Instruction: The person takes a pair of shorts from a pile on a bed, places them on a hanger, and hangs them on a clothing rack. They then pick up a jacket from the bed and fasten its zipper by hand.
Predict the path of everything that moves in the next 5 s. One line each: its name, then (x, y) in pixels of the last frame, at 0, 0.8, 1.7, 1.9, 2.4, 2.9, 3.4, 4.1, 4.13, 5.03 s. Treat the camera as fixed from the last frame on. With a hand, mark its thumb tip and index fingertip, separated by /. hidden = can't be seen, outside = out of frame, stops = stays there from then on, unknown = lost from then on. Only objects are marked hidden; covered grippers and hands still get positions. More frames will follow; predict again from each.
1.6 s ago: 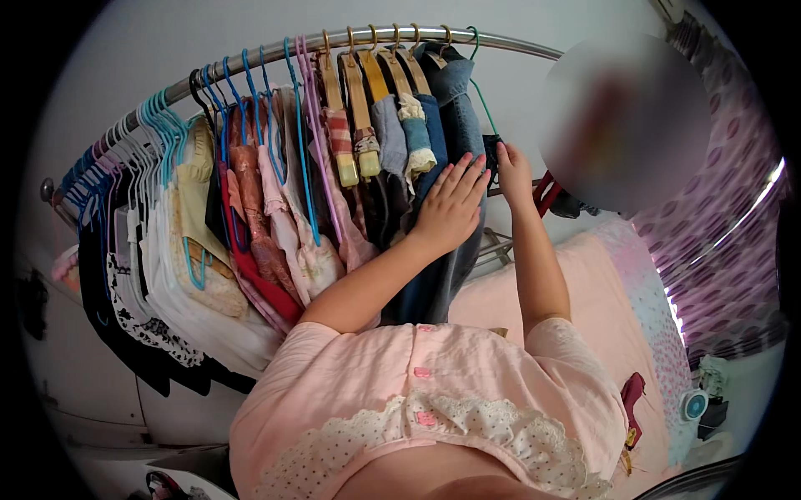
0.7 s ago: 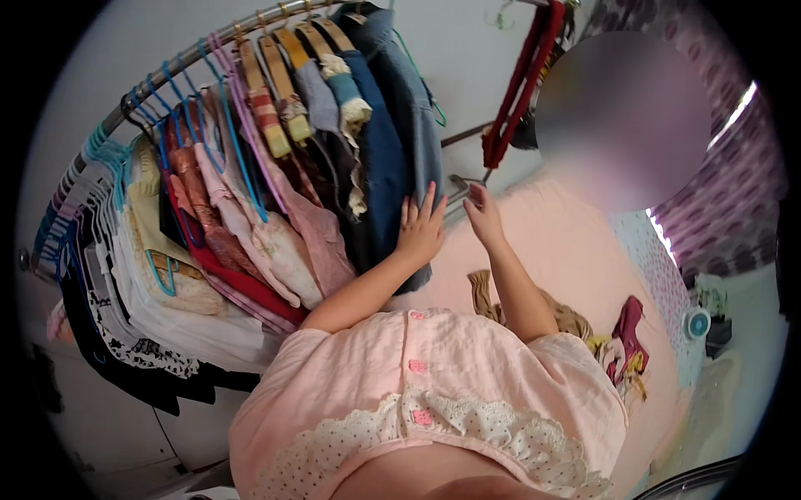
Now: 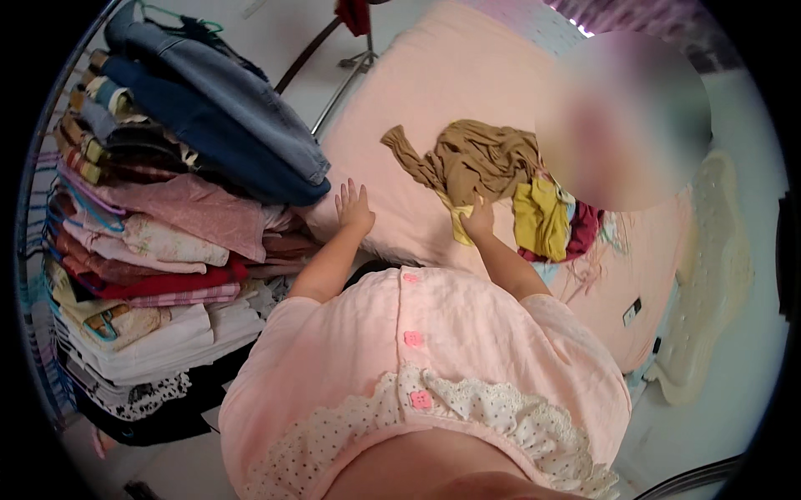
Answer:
light blue patterned shorts: (547, 270) (547, 270) (547, 270) (547, 270) (547, 270) (532, 275) (585, 281) (586, 249) (585, 247) (605, 263)
left hand: (368, 214)/(362, 186) (436, 246)/(443, 218) (501, 273)/(506, 247) (500, 265)/(503, 241) (512, 264)/(507, 244) (518, 282)/(507, 267) (575, 271)/(575, 272) (554, 212)/(555, 207) (551, 209)/(552, 204) (618, 253)/(623, 250)
right hand: (462, 214)/(478, 193) (498, 279)/(525, 265) (549, 298)/(569, 287) (546, 297)/(566, 286) (557, 296)/(575, 285) (568, 310)/(583, 299) (563, 295)/(578, 280) (603, 259)/(602, 250) (607, 260)/(606, 250) (585, 245)/(590, 225)

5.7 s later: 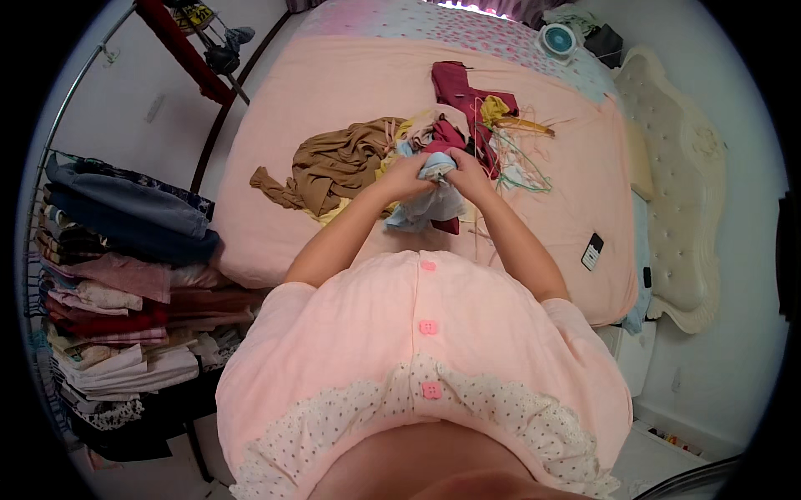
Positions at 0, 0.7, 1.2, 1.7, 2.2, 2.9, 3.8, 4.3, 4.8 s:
light blue patterned shorts: (428, 194) (426, 176) (437, 195) (433, 183) (450, 203) (443, 199) (441, 198) (439, 197) (458, 186)
left hand: (420, 175)/(430, 158) (384, 151)/(393, 137) (428, 160)/(440, 147) (381, 144)/(388, 129) (444, 167)/(450, 156) (435, 166)/(434, 143) (428, 152)/(433, 144) (444, 159)/(437, 145) (441, 171)/(439, 174)
right hand: (445, 174)/(442, 163) (475, 166)/(470, 160) (453, 166)/(448, 155) (480, 180)/(475, 172) (460, 173)/(457, 164) (473, 164)/(467, 163) (477, 167)/(470, 173) (451, 166)/(445, 163) (518, 150)/(509, 145)

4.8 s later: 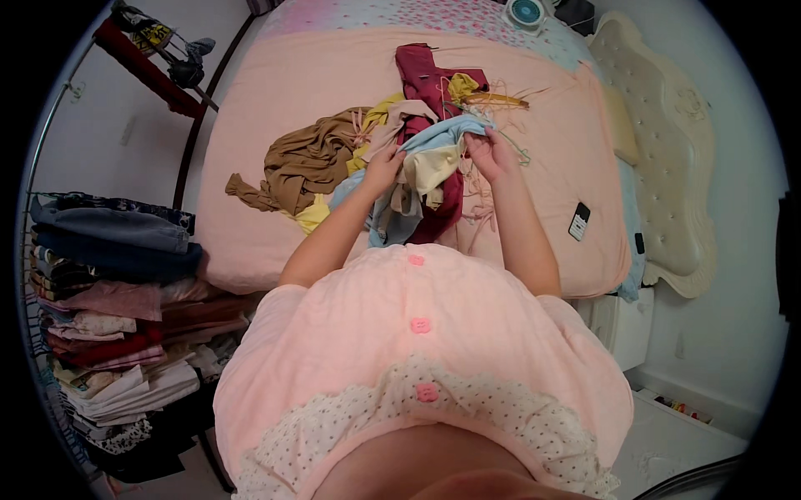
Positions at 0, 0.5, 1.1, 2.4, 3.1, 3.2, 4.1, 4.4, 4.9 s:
light blue patterned shorts: (425, 169) (401, 189) (426, 166) (402, 186) (421, 189) (421, 192) (414, 207) (415, 187) (411, 185)
left hand: (407, 155)/(406, 158) (405, 143)/(413, 141) (411, 172)/(412, 163) (382, 151)/(378, 151) (342, 174)/(328, 168) (332, 171)/(323, 165) (338, 190)/(333, 190) (342, 163)/(339, 163) (363, 154)/(359, 154)
right hand: (485, 125)/(475, 121) (412, 167)/(414, 140) (471, 142)/(463, 138) (461, 170)/(457, 166) (506, 189)/(509, 188) (514, 193)/(517, 186) (500, 212)/(495, 202) (501, 187)/(499, 182) (474, 179)/(472, 174)

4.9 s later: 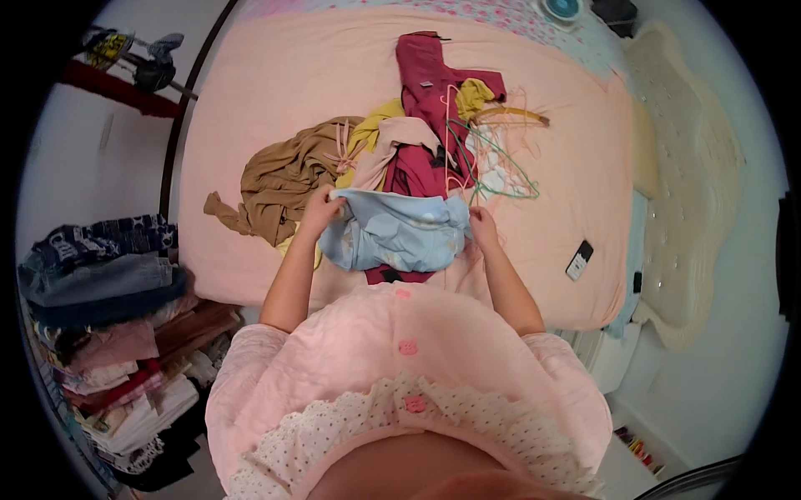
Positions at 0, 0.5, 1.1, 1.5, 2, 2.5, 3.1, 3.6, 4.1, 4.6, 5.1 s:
light blue patterned shorts: (398, 230) (397, 234) (398, 227) (395, 228) (403, 228) (404, 236) (399, 270) (384, 303) (379, 306) (381, 305) (386, 306)
green wire hanger: (496, 165) (496, 165) (496, 165) (491, 165) (503, 161) (508, 192) (409, 267) (425, 291) (441, 256) (446, 267) (439, 269)
left hand: (342, 199)/(338, 200) (348, 207)/(344, 209) (355, 208)/(352, 210) (358, 208)/(356, 208) (357, 207)/(354, 207) (362, 207)/(357, 206) (356, 260)/(352, 251) (349, 281)/(341, 272) (339, 285)/(329, 275) (359, 297)/(350, 286) (365, 299)/(358, 286)
right hand: (471, 217)/(470, 209) (459, 213)/(466, 205) (454, 215)/(463, 209) (458, 213)/(473, 212) (491, 202)/(502, 203) (486, 226)/(502, 223) (456, 267)/(465, 248) (457, 264)/(487, 247) (498, 231)/(491, 238) (489, 237)/(488, 243) (473, 241)/(476, 248)

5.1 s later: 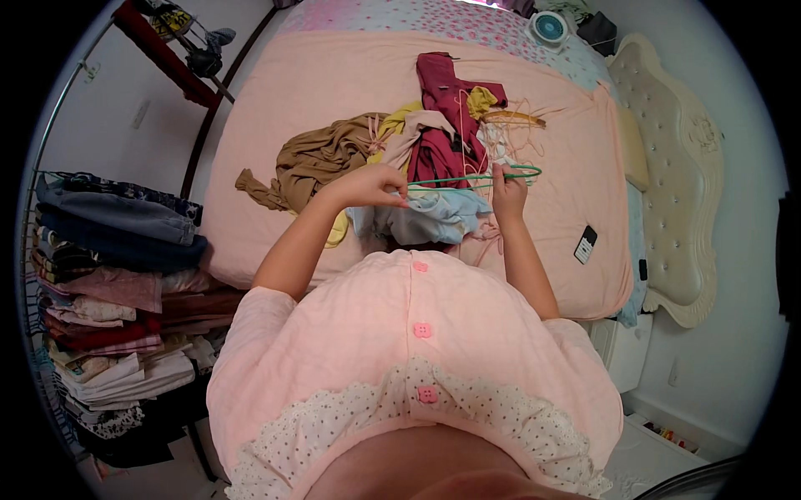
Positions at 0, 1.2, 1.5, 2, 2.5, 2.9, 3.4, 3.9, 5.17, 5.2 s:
light blue patterned shorts: (423, 217) (404, 197) (404, 204) (417, 216) (414, 209) (405, 207) (408, 213) (408, 217) stops
green wire hanger: (468, 181) (466, 182) (463, 188) (448, 182) (455, 150) (437, 152) (397, 162) (399, 183) (414, 180) (414, 180)
left hand: (404, 208)/(398, 199) (367, 159)/(370, 153) (361, 146)/(365, 137) (409, 185)/(404, 181) (422, 167)/(418, 161) (397, 168)/(394, 161) (354, 178)/(354, 175) (353, 192)/(349, 187) (378, 191)/(375, 188) (378, 191)/(375, 188)
right hand: (492, 165)/(495, 179) (499, 177)/(490, 184) (489, 179)/(480, 185) (469, 172)/(467, 182) (439, 187)/(447, 168) (434, 196)/(440, 191) (476, 212)/(481, 212) (490, 210)/(496, 205) (479, 198)/(474, 188) (478, 200)/(473, 191)

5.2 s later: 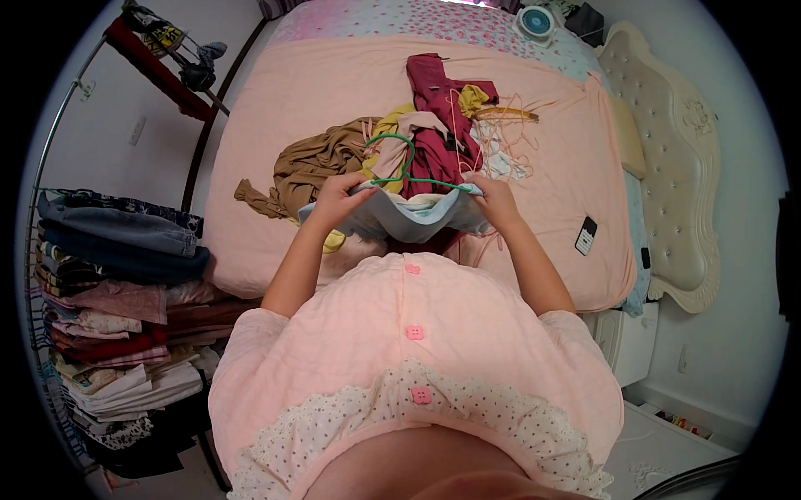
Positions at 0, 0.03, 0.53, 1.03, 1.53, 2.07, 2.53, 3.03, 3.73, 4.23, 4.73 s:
light blue patterned shorts: (408, 217) (408, 217) (403, 220) (401, 219) (402, 215) (411, 214) (419, 206) (420, 199) (451, 161) (466, 191) (439, 190)
green wire hanger: (408, 180) (408, 180) (401, 181) (397, 176) (395, 174) (412, 172) (439, 153) (429, 139) (452, 131) (482, 161) (510, 148)
left hand: (373, 192)/(370, 190) (372, 193)/(369, 190) (364, 190)/(362, 186) (361, 186)/(358, 183) (361, 185)/(358, 183) (380, 183)/(378, 176) (357, 177)/(355, 170) (348, 170)/(345, 169) (417, 200)/(417, 185) (381, 182)/(372, 169) (384, 198)/(384, 174)
right hand: (474, 194)/(468, 184) (472, 196)/(467, 188) (469, 200)/(467, 197) (470, 202)/(467, 197) (477, 193)/(476, 184) (465, 188)/(467, 182) (494, 180)/(495, 177) (500, 174)/(517, 157) (423, 186)/(430, 178) (510, 205)/(512, 209) (544, 195)/(541, 204)

